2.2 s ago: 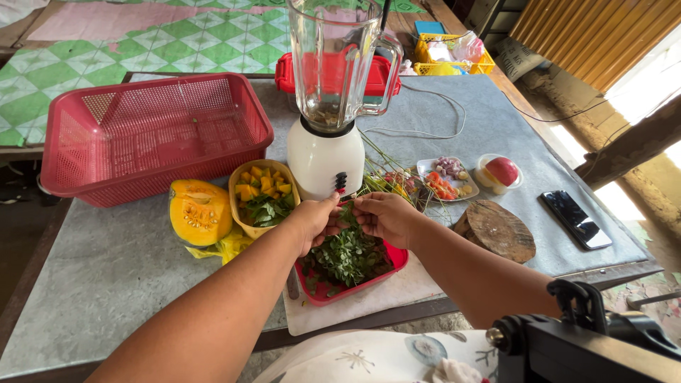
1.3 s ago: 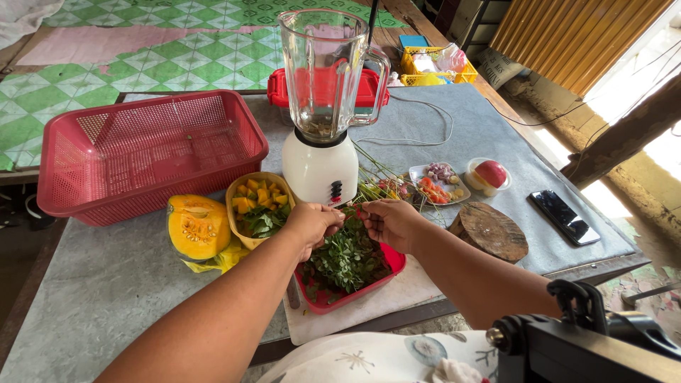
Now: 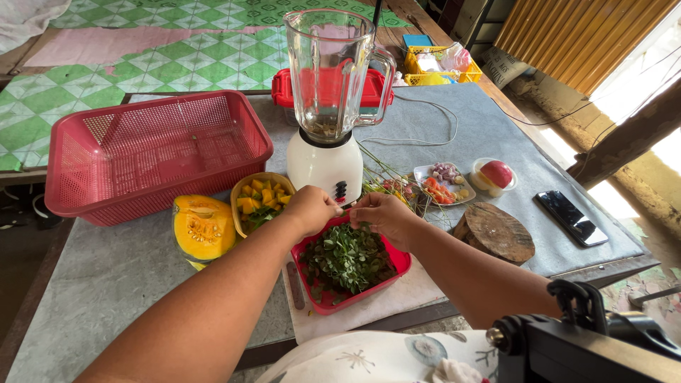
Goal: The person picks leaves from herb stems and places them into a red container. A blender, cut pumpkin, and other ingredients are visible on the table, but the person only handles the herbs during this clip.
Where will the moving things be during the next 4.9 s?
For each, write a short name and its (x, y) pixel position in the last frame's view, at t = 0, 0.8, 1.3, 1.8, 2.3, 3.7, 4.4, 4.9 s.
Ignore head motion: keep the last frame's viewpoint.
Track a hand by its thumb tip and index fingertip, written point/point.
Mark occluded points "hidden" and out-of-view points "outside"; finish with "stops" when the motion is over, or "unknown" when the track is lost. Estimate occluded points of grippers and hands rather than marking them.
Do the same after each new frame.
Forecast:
green herb sprig: (349, 205) (347, 212) (400, 185) hidden hidden hidden hidden hidden
green herb sprig: hidden hidden hidden hidden (361, 227) (343, 227) (348, 209) (349, 212)
left hand: (339, 212)/(334, 214) (342, 216)/(339, 217) (348, 236)/(351, 229) (359, 240)/(360, 242) (355, 232)/(352, 226) (346, 209)/(343, 212) (338, 210)/(332, 212) (346, 217)/(341, 218)
right hand: (352, 213)/(355, 212) (351, 220)/(350, 216) (404, 191)/(405, 185) (384, 209)/(381, 208) (365, 220)/(366, 223) (351, 211)/(355, 211) (359, 216)/(359, 212) (354, 223)/(355, 221)

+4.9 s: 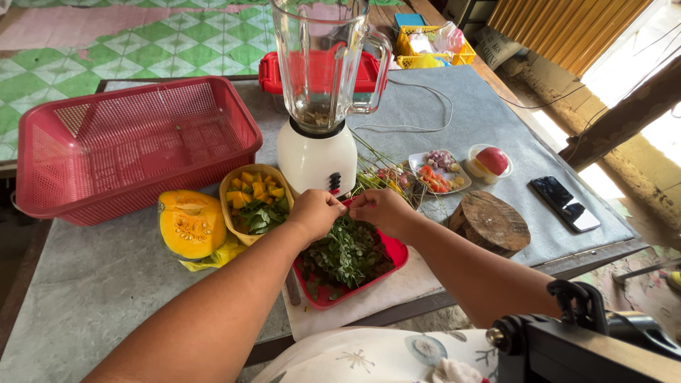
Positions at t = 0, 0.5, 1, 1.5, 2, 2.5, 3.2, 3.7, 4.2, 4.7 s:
green herb sprig: (347, 204) (404, 177) hidden hidden hidden hidden hidden hidden hidden hidden
green herb sprig: hidden hidden hidden (346, 223) (342, 218) (362, 198) hidden hidden hidden hidden
left hand: (344, 209)/(339, 210) (359, 253)/(352, 241) (355, 234)/(355, 237) (345, 210)/(342, 213) (336, 214)/(329, 217) (335, 218)/(332, 220) (330, 270)/(338, 252) (335, 237)/(327, 225) (327, 237)/(323, 238) (329, 227)/(332, 219)
right hand: (352, 215)/(353, 213) (409, 184)/(414, 175) (383, 196)/(375, 194) (351, 211)/(351, 209) (352, 220)/(349, 211) (370, 204)/(371, 201) (367, 261)/(366, 242) (369, 229)/(361, 228) (370, 232)/(358, 230) (369, 221)/(356, 217)

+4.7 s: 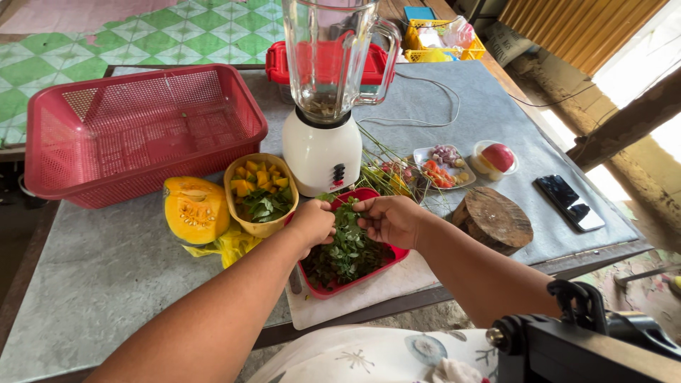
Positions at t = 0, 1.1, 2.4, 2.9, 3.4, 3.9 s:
green herb sprig: (345, 220) (342, 222) (341, 198) (355, 187) hidden hidden
left hand: (331, 217)/(334, 210) (339, 200)/(336, 196) (332, 196)/(330, 185) (337, 199)/(336, 189) (334, 210)/(333, 208) (337, 218)/(336, 222)
right hand: (371, 212)/(358, 208) (347, 211)/(341, 200) (350, 205)/(349, 202) (369, 196)/(368, 193) (371, 213)/(367, 213) (370, 226)/(356, 226)

